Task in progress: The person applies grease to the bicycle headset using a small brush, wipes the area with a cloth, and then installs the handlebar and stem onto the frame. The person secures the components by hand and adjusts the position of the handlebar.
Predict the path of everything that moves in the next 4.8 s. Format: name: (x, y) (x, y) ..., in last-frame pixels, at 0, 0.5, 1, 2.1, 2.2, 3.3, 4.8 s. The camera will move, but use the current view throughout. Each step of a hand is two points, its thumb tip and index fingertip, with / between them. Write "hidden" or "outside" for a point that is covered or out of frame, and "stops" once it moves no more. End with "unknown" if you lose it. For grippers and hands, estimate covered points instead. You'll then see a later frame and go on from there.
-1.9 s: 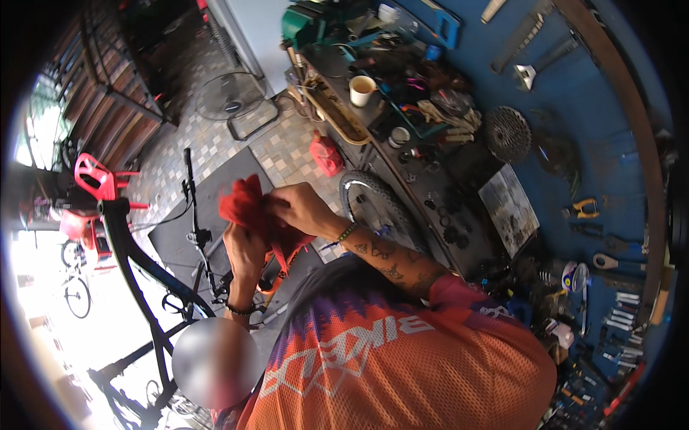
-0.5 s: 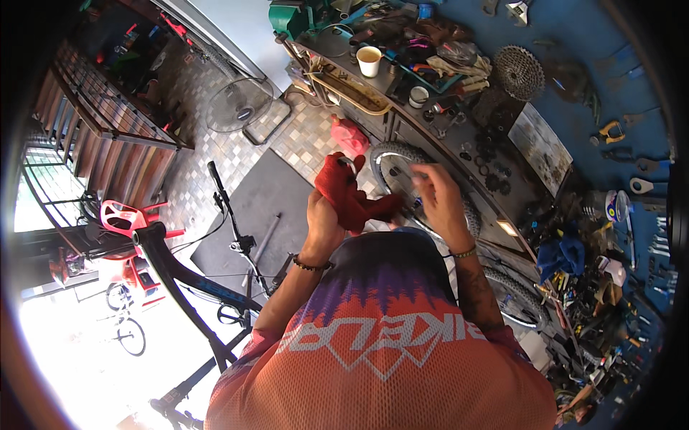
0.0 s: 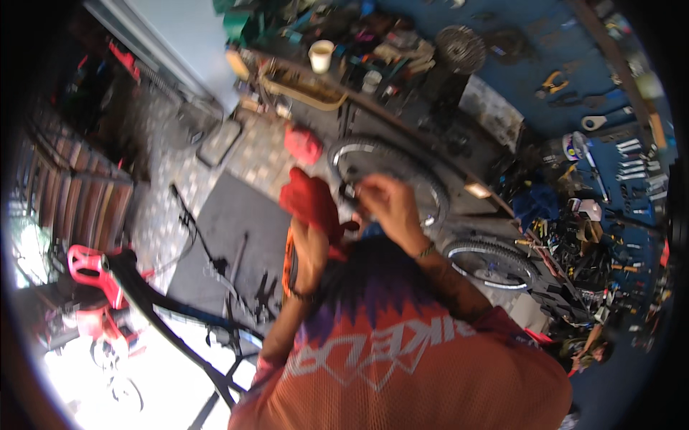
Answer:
red cloth: (312, 206) (346, 199) (406, 161) (407, 149) (408, 147) (415, 137) (435, 146)
small headset ring: (349, 191) hidden hidden hidden hidden (434, 136) (469, 131)
left hand: (317, 201)/(324, 197) (355, 209)/(352, 193) (406, 173)/(406, 160) (406, 159)/(402, 149) (407, 156)/(401, 146) (422, 141)/(416, 136) (434, 138)/(433, 133)
right hand: (357, 194)/(356, 193) (369, 207)/(374, 204) (421, 173)/(423, 167) (426, 153)/(423, 146) (426, 151)/(423, 144) (436, 137)/(431, 130) (476, 134)/(477, 127)

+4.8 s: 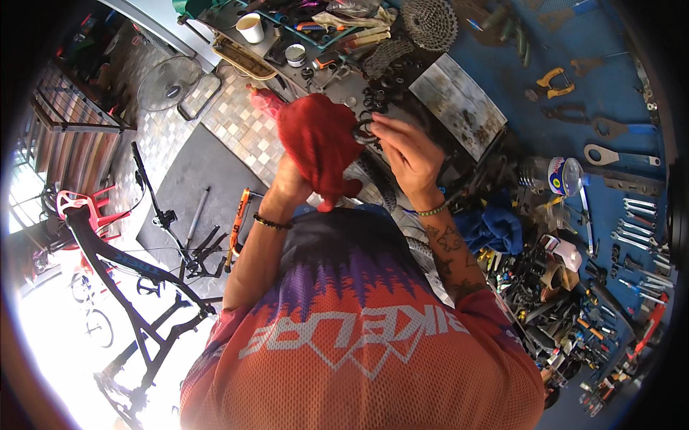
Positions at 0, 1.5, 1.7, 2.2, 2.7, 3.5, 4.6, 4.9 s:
red cloth: (321, 142) (291, 215) (275, 221) (272, 231) (248, 203) (154, 303) (142, 305) (138, 305)
small headset ring: (366, 128) hidden hidden (430, 141) hidden hidden hidden hidden
left hand: (314, 132)/(329, 123) (288, 213)/(286, 195) (267, 217)/(264, 198) (261, 229)/(260, 216) (258, 222)/(252, 217) (118, 288)/(122, 287) (127, 287)/(118, 293) (279, 270)/(280, 268)
right hand: (380, 133)/(376, 124) (429, 137)/(444, 125) (440, 146)/(455, 125) (427, 135)/(432, 129) (246, 202)/(246, 196) (357, 230)/(366, 231) (408, 230)/(415, 229) (347, 213)/(355, 212)

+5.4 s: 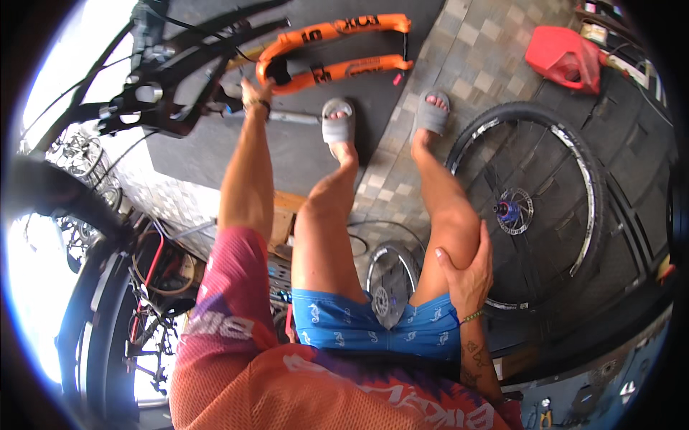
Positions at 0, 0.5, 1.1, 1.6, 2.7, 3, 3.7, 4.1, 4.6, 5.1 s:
orange suspension fork: (312, 56) (315, 79) (346, 179) (348, 235) outside hidden hidden hidden hidden hidden
left hand: (259, 85)/(237, 85) (296, 99)/(287, 94) (399, 174)/(370, 176) (438, 252)/(406, 242) (382, 397)/(373, 353) (468, 394)/(458, 391) (668, 230)/(627, 271) unknown
right hand: (436, 248)/(482, 215) (448, 251)/(487, 221) (421, 254)/(443, 200) (356, 215)/(367, 180) unknown

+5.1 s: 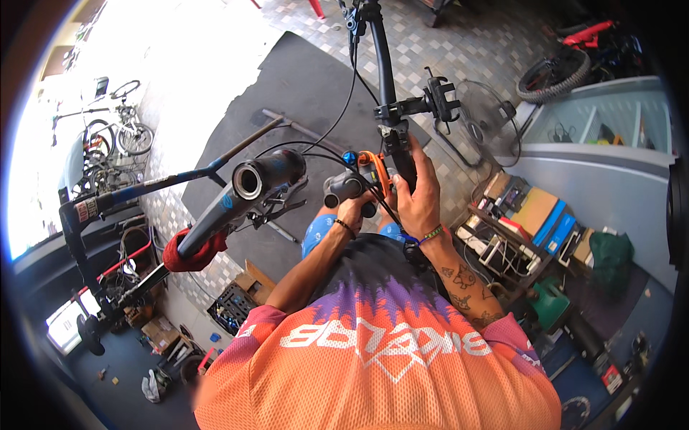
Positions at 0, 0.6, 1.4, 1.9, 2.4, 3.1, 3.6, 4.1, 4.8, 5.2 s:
orange suspension fork: (357, 181) (342, 173) (354, 206) (371, 205) (371, 211) (353, 186) (355, 191) (350, 198) (335, 198) (348, 201)
black handlebar with stem: (394, 127) (349, 95) (343, 95) (343, 98) (371, 107) (400, 117) (397, 100) (391, 90) (334, 0) (404, 73)
left hand: (373, 190)/(372, 192) (368, 195)/(364, 192) (362, 210)/(367, 204) (364, 215)/(368, 205) (359, 219)/(370, 212) (358, 215)/(366, 208) (357, 217)/(362, 213) (350, 221)/(356, 213) (349, 225)/(351, 221) (364, 230)/(366, 224)
right hand: (402, 176)/(411, 134) (361, 147)/(358, 96) (362, 150)/(352, 95) (365, 156)/(356, 101) (385, 159)/(394, 111) (402, 163)/(426, 118) (401, 144)/(422, 102) (436, 108)/(408, 93) (301, 5)/(319, 5) (324, 19)/(351, 36)

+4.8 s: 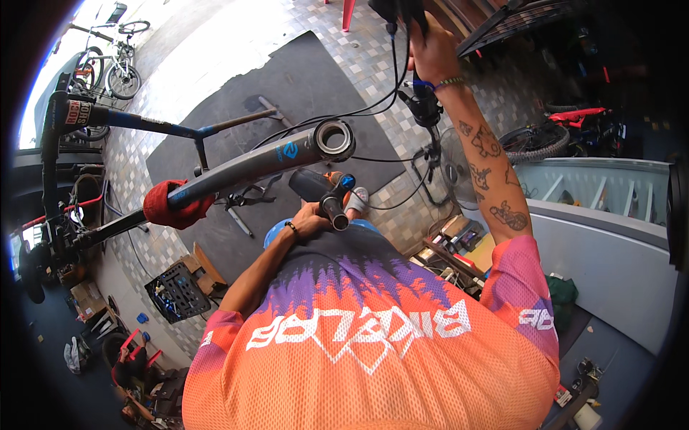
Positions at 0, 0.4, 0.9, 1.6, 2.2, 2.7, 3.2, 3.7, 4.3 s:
orange suspension fork: (327, 193) (341, 199) (348, 204) (315, 222) (302, 216) (299, 209) (314, 196) (333, 199) (332, 207)
black handlebar with stem: (411, 27) (424, 105) (412, 166) (381, 204) (370, 214) (365, 203) (400, 171) (431, 152) (373, 109)
left hand: (334, 222)/(336, 219) (350, 229)/(351, 225) (362, 240)/(362, 235) (328, 253)/(328, 250) (304, 251)/(304, 245) (302, 239)/(301, 234) (310, 229)/(317, 224) (334, 233)/(332, 226) (344, 236)/(339, 232)
right hand: (402, 20)/(405, 26) (386, 35)/(397, 58) (393, 119)/(394, 128) (372, 183)/(366, 185) (379, 215)/(364, 202) (365, 226)/(359, 211) (399, 175)/(398, 156) (404, 114)/(432, 119) (384, 72)/(405, 70)

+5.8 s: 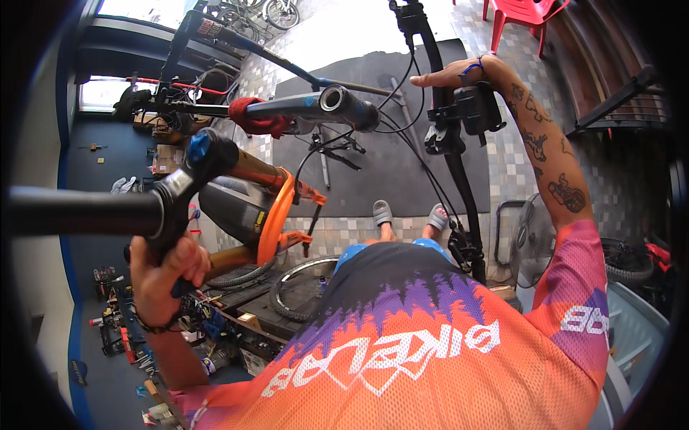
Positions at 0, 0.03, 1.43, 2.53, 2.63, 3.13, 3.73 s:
orange suspension fork: (231, 204) (230, 195) hidden (449, 69) (453, 85) (447, 144) (438, 152)
black handlebar with stem: (446, 129) (451, 129) (465, 121) (462, 118) (459, 127) (500, 170) (475, 195)
right hand: (411, 87)/(446, 92) (410, 89)/(444, 93) (437, 64)/(469, 86) (434, 26)/(490, 105) (443, 36)/(481, 112) (558, 131)/(496, 139) (475, 173)/(457, 182)

